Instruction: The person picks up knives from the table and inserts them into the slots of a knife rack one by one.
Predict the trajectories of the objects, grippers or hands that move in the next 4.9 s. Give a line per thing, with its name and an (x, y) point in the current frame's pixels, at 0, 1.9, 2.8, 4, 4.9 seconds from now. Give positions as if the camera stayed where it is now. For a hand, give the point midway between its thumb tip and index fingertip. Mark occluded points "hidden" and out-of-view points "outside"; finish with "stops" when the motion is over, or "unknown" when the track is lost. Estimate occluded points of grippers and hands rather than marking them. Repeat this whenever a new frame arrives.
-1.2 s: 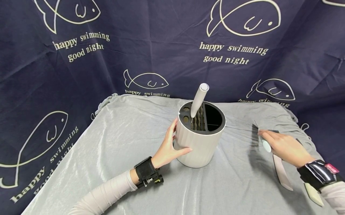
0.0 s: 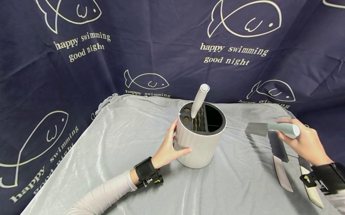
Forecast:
knife with light blue handle: (270, 128) (284, 114) (280, 109) (257, 108) (254, 100)
right hand: (280, 128) (306, 114) (300, 109) (275, 105) (271, 92)

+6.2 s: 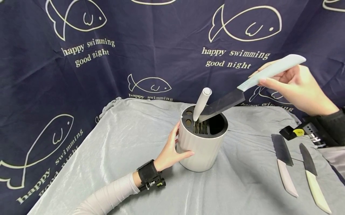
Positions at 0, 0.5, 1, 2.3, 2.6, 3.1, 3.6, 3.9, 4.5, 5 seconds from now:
knife with light blue handle: (244, 88) (238, 87) (228, 94) (212, 104) (212, 104) (210, 105) (209, 105) (209, 104) (205, 105) (204, 105)
right hand: (258, 77) (249, 75) (237, 84) (213, 104) (211, 105) (206, 108) (206, 109) (204, 109) (206, 109) (216, 109)

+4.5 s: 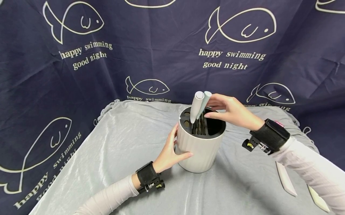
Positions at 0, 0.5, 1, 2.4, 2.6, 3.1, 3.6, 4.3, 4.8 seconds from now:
right hand: (203, 109) (213, 109) (234, 116) (267, 149) (271, 153) (278, 160) (282, 167) (283, 171) (280, 172)

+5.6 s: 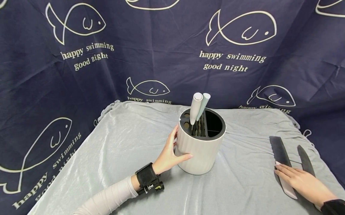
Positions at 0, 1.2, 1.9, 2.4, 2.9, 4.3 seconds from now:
knife with pale pink handle: (281, 165) (279, 162) (279, 156) (282, 151) (286, 147) (289, 136)
right hand: (283, 180) (282, 174) (282, 166) (286, 157) (289, 152) (300, 133)

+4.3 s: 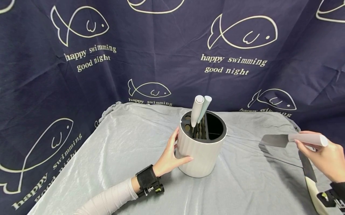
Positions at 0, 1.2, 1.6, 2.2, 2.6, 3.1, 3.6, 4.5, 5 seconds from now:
knife with pale pink handle: (291, 139) (290, 130) (293, 127) (295, 123) (292, 120) (283, 117) (269, 114) (258, 111) (256, 106)
right hand: (301, 137) (303, 127) (309, 125) (313, 123) (309, 120) (299, 115) (283, 112) (272, 107) (269, 100)

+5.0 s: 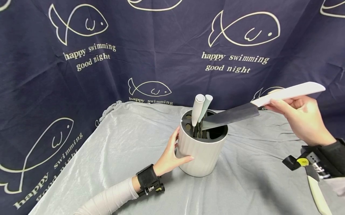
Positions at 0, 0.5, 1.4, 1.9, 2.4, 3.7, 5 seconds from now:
knife with pale pink handle: (258, 105) (254, 98) (244, 88) (242, 86) (224, 96) (214, 99) (209, 101)
right hand: (271, 99) (265, 90) (252, 79) (249, 78) (226, 91) (209, 109) (209, 112)

